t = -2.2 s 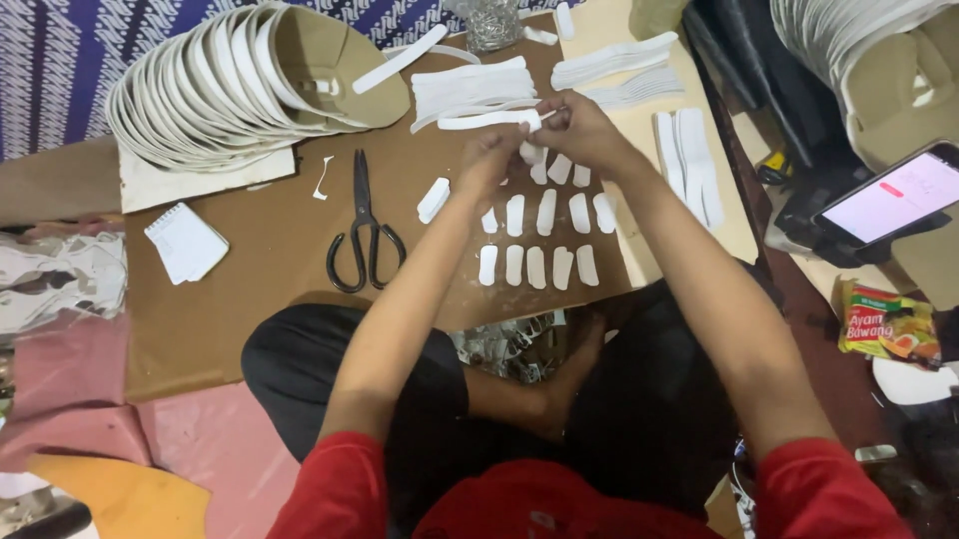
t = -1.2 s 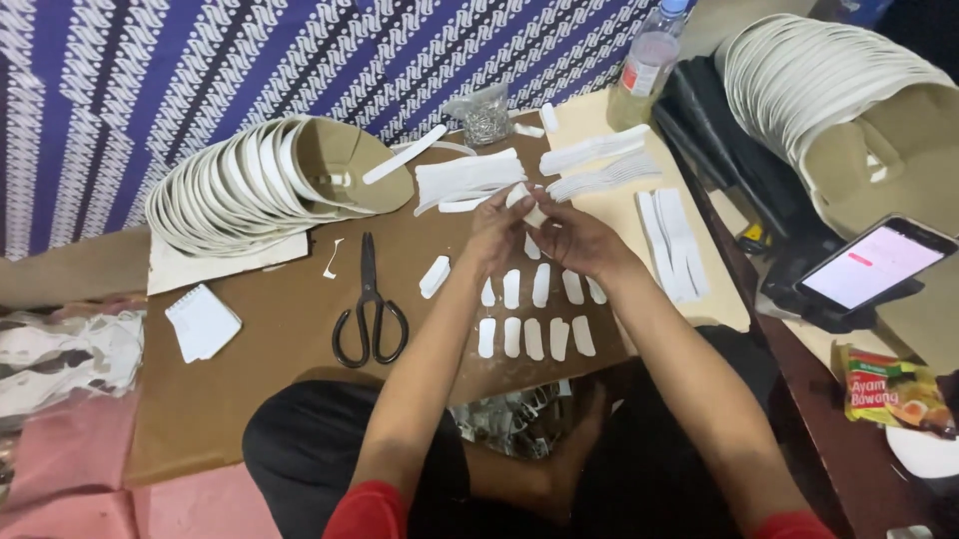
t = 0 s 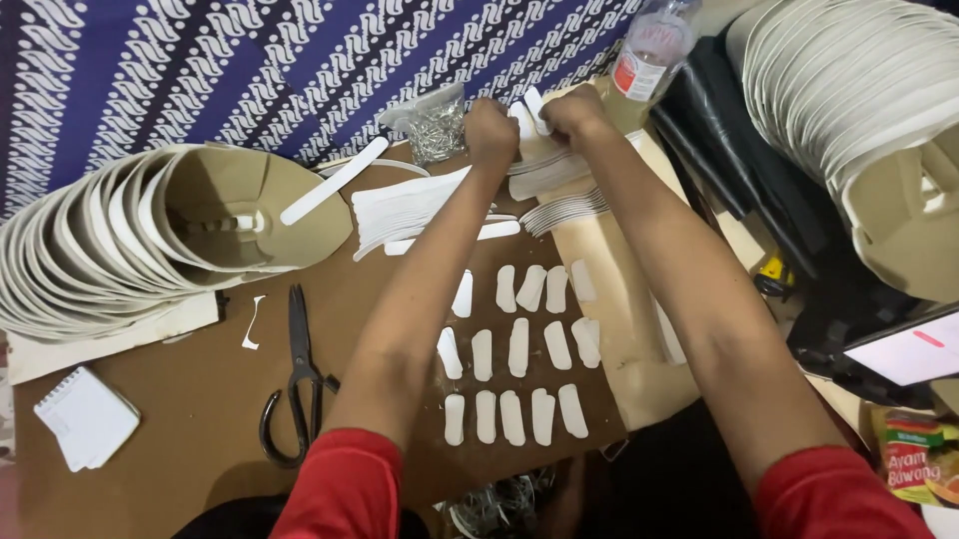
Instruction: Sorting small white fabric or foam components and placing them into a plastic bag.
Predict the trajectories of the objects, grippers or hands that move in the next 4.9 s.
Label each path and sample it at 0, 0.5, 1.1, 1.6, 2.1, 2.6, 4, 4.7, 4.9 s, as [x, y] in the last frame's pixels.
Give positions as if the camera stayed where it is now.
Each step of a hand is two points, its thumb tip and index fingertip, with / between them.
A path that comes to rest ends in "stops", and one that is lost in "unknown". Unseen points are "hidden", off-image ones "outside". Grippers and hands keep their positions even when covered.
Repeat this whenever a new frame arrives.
stack of small white pieces: [536, 109] [533, 112] [504, 189] stops
stack of small white pieces: [363, 396] [363, 396] [363, 396] [363, 396] [385, 342] [375, 342] [388, 321] [463, 294] [493, 272]
left hand: [507, 121]/[506, 123] [512, 123]/[508, 120] [451, 149]/[455, 148] [378, 315]/[370, 315] [399, 332]/[389, 331] [389, 333]/[390, 317] [392, 288]/[410, 283] [459, 244]/[473, 222] [485, 227]/[496, 214]
right hand: [544, 114]/[547, 115] [548, 118]/[555, 116] [546, 136]/[544, 133] [396, 289]/[395, 283] [422, 323]/[400, 316] [417, 315]/[397, 309] [404, 303]/[414, 290] [488, 259]/[503, 273] [508, 251]/[517, 257]

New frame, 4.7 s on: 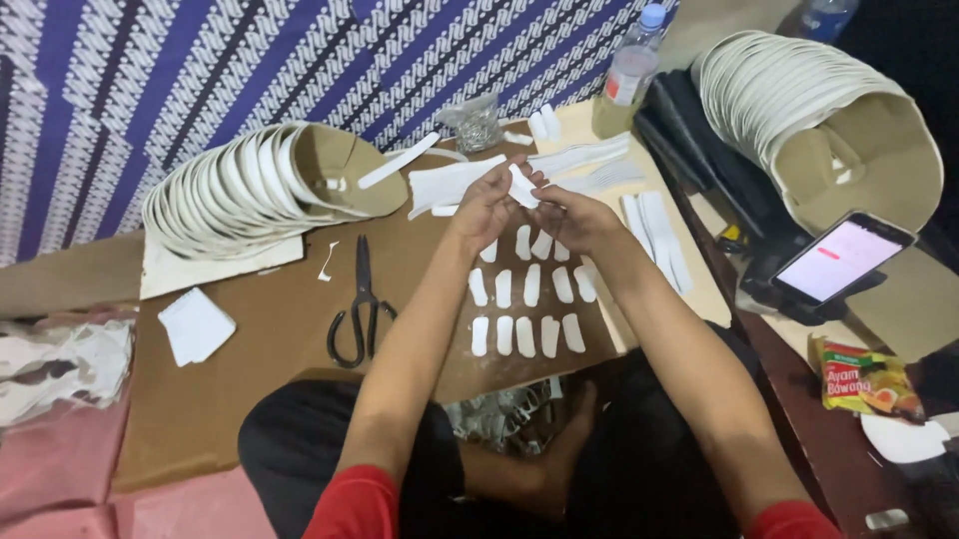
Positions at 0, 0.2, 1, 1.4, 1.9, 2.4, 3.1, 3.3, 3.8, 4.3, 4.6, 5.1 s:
stack of small white pieces: [523, 187] [542, 176] [596, 61] [592, 66] [589, 89] hidden hidden hidden hidden hidden hidden hidden
left hand: [510, 170]/[522, 155] [532, 159]/[541, 152] [559, 76]/[559, 68] [556, 83]/[557, 69] [551, 90]/[556, 82] [474, 230]/[471, 234] [467, 279]/[472, 270] [465, 281]/[474, 273] [481, 289]/[474, 282] [451, 309]/[456, 302] [464, 313]/[463, 306] [456, 297]/[461, 288]
right hand: [534, 186]/[545, 200] [551, 179]/[558, 188] [608, 66]/[609, 62] [605, 76]/[607, 74] [603, 90]/[606, 89] [570, 228]/[581, 231] [491, 265]/[483, 260] [488, 268]/[483, 263] [492, 280]/[486, 270] [490, 331]/[494, 308] [483, 335]/[487, 303] [493, 335]/[501, 314]

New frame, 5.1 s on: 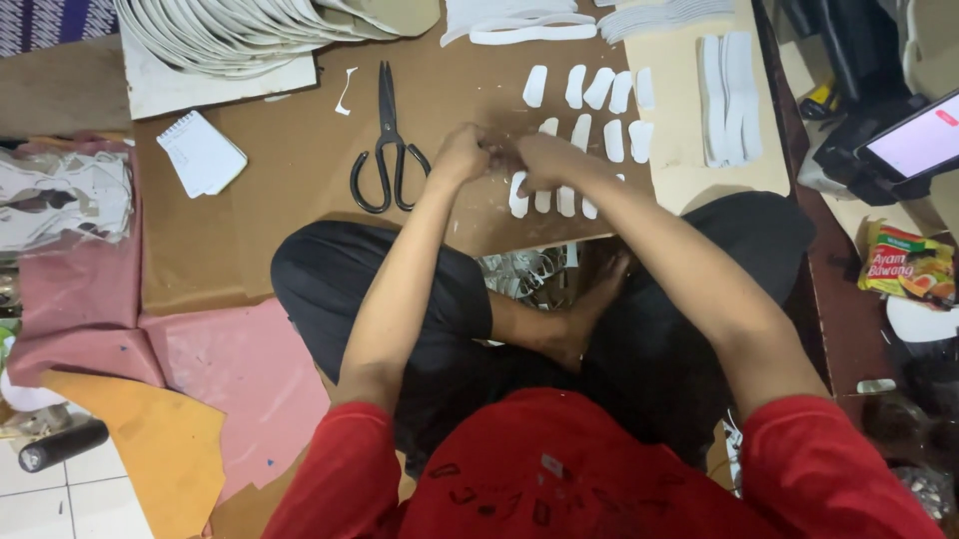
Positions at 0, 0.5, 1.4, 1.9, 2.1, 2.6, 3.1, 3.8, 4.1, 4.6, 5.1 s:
small white oblong piece: [535, 85] [543, 96] [484, 119] [488, 121] [484, 133] [483, 141] [486, 143] [488, 137] [489, 143] [499, 135] [486, 137]
small white oblong piece: [548, 127] [548, 127] [548, 127] [548, 127] [548, 127] [548, 127] hidden hidden hidden [547, 142] [544, 172]
left hand: [482, 154]/[487, 144] [492, 143]/[488, 138] [466, 127]/[468, 92] [481, 131]/[485, 112] [481, 143]/[472, 132] [476, 160]/[469, 139] [476, 156]/[478, 133] [468, 155]/[470, 151] [475, 162]/[471, 147] [488, 136]/[483, 136] [516, 205]/[509, 210]
right hand: [519, 198]/[529, 176] [558, 104]/[547, 68] [507, 129]/[482, 103] [508, 128]/[482, 105] [500, 138]/[511, 126] [496, 138]/[496, 129] [496, 126]/[487, 132] [514, 134]/[506, 136] [511, 136]/[512, 147] [560, 138]/[547, 120] [552, 185]/[549, 166]

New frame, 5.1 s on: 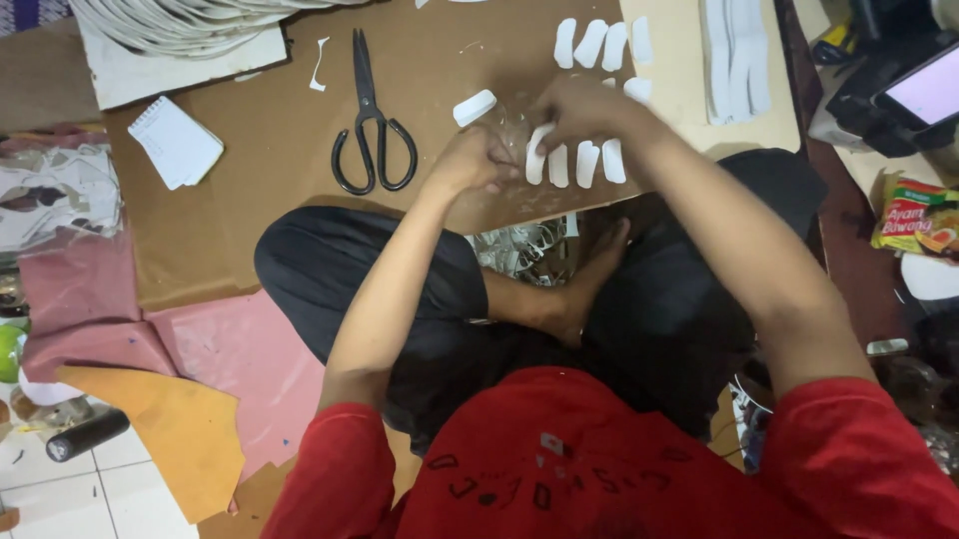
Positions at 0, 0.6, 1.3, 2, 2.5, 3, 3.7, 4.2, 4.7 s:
small white oblong piece: [539, 139] [529, 151] [492, 149] [476, 103] [473, 106] [468, 102] [476, 100] [472, 114] [475, 104]
small white oblong piece: [535, 165] [533, 173] [491, 151] hidden hidden hidden hidden hidden hidden
left hand: [512, 177]/[505, 183] [535, 174]/[519, 157] [478, 158]/[479, 148] [464, 109]/[458, 112] [468, 132]/[455, 93] [457, 116]/[422, 93] [459, 128]/[450, 78] [459, 126]/[474, 105] [452, 128]/[441, 100]
right hand: [549, 153]/[545, 132] [527, 173]/[527, 141] [510, 156]/[499, 137] [491, 84]/[492, 80] [498, 112]/[486, 96] [482, 105]/[500, 67] [495, 117]/[483, 80] [499, 110]/[494, 104] [493, 120]/[494, 84]

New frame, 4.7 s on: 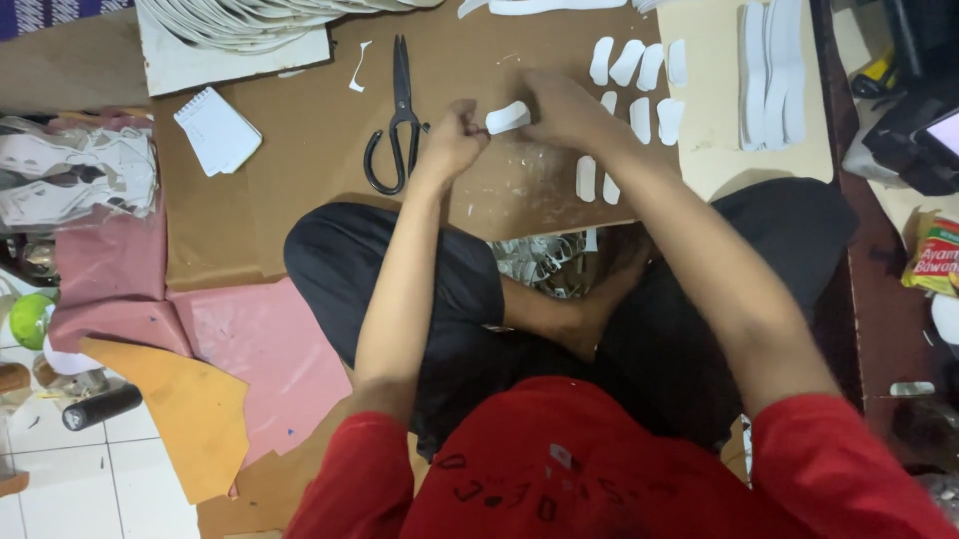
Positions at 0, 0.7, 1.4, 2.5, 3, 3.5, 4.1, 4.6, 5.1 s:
small white oblong piece: [601, 60] [601, 60] [601, 60] [594, 73] [576, 59] [572, 148] [528, 171] [524, 176] [525, 180]
small white oblong piece: [586, 178] [586, 178] [586, 178] [586, 178] [576, 179] [560, 173] [523, 176] stops
left hand: [482, 138]/[473, 109] [493, 144]/[494, 91] [495, 137]/[502, 115] [560, 152]/[540, 149] [588, 179]/[558, 175] [557, 190]/[550, 181] [520, 164]/[517, 161] [519, 186]/[518, 154] [527, 192]/[527, 180]
right hand: [524, 133]/[528, 98] [524, 131]/[513, 84] [526, 120]/[526, 115] [600, 87]/[603, 53] [585, 68]/[575, 60] [579, 159]/[575, 138] [538, 178]/[538, 166] [539, 183]/[536, 172] [535, 181]/[543, 175]

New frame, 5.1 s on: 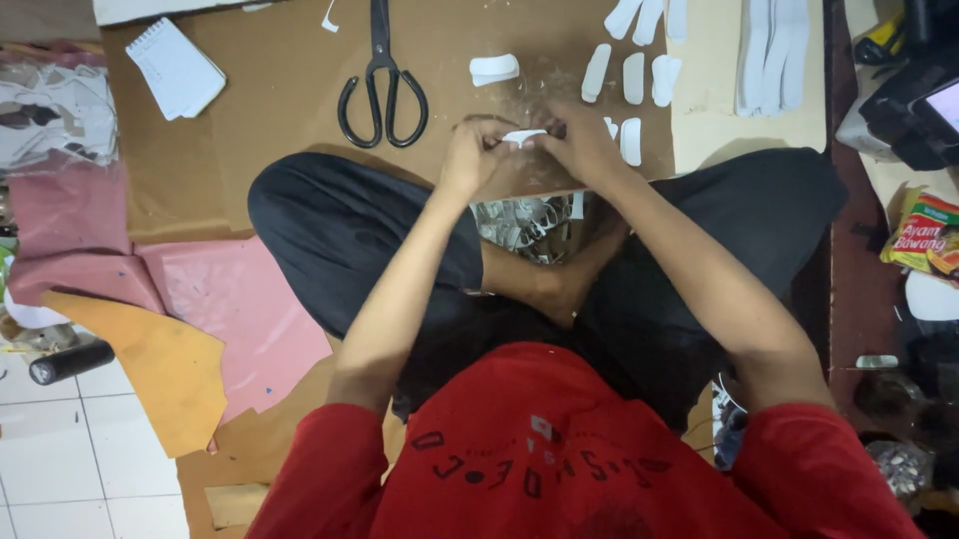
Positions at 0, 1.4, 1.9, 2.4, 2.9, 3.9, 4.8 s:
small white oblong piece: [610, 129] [607, 142] [547, 122] [520, 133] [523, 139] [527, 127] [527, 127]
left hand: [522, 149]/[522, 136] [516, 151]/[522, 115] [531, 151]/[536, 106] [511, 150]/[521, 120] [507, 158]/[515, 129] [502, 143]/[487, 101] [587, 112]/[588, 107]
right hand: [532, 138]/[541, 132] [604, 154]/[612, 124] [546, 127]/[547, 117] [537, 131]/[551, 125] [546, 159]/[537, 122] [565, 114]/[588, 99] [623, 144]/[645, 128]

